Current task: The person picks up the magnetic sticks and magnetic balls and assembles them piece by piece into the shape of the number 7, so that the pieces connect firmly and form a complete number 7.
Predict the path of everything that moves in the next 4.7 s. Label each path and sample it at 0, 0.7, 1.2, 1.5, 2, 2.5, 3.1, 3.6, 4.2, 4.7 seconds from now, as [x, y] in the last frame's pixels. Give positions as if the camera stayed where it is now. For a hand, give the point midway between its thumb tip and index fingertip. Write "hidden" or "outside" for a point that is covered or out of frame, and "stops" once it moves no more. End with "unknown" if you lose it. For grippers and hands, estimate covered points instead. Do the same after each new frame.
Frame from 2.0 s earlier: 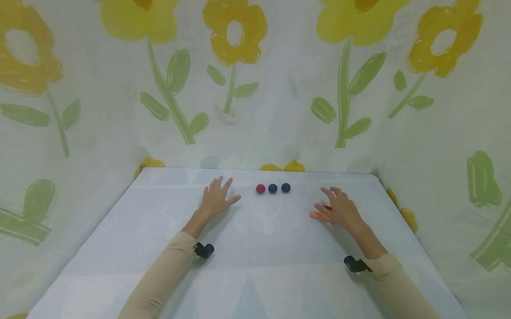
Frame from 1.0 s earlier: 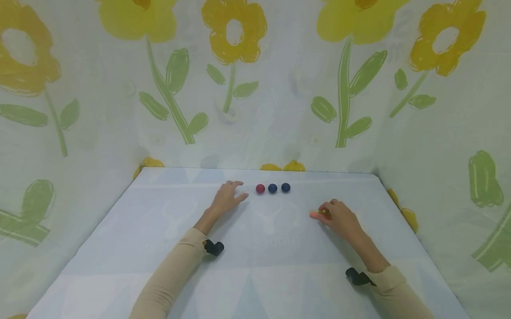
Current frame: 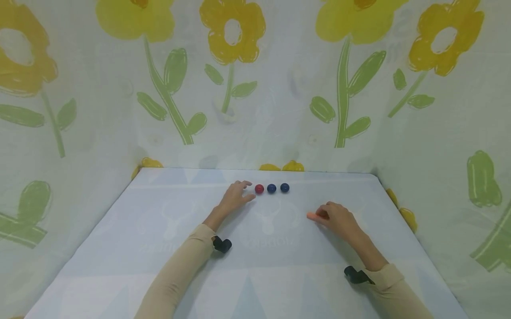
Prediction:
red magnetic ball: [259, 189] [259, 189] [259, 189] [259, 188] [259, 189] [257, 193] [254, 201] stops
left hand: [252, 191] [255, 189] [258, 188] [260, 188] [259, 189] [257, 193] [254, 202] stops
right hand: [314, 219] [325, 215] stops

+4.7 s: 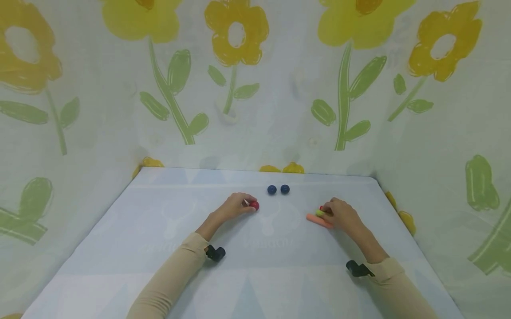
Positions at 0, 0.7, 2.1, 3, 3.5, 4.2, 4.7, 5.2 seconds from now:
yellow-green magnetic stick: [320, 213] [306, 206] [283, 210] [272, 209] [271, 209] [267, 208] stops
right hand: [322, 216] [305, 207] [282, 211] [270, 210] [269, 210] [266, 208] [264, 208] [269, 207]

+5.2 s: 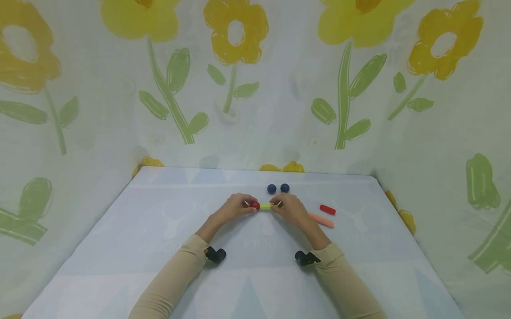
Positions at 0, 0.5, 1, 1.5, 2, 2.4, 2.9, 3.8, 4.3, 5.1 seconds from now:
dark blue magnetic ball: [285, 188] [285, 188] [285, 188] [285, 188] [284, 188] [286, 189] [288, 191] [288, 194] [288, 194] [287, 201]
right hand: [269, 207] [281, 202] [286, 196] [285, 191] [283, 191] [284, 191] [285, 193] [284, 195] [284, 196] [283, 202]

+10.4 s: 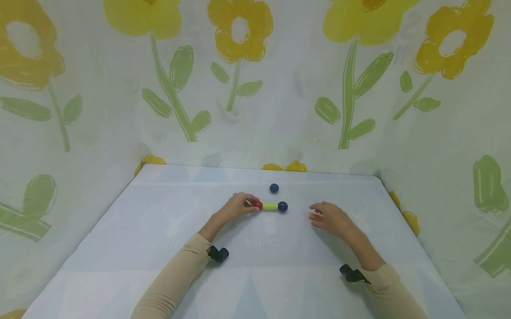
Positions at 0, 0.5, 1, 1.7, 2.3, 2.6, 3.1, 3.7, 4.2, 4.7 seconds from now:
long orange magnetic stick: [317, 217] [319, 218] [319, 219] [316, 218] [309, 215] [308, 217] [303, 218] [299, 221] [297, 226] [292, 227]
right hand: [309, 216] [313, 219] [313, 219] [311, 216] [305, 214] [303, 216] [297, 217] [295, 218] [292, 219] [288, 221]

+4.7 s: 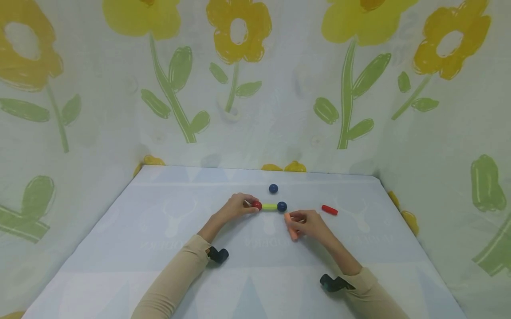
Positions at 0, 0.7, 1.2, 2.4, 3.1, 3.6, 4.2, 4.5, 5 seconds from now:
long orange magnetic stick: [291, 226] [284, 225] [282, 224] stops
left hand: [257, 207] [257, 207] [257, 207] [258, 206] [257, 206] [269, 217] [281, 220] stops

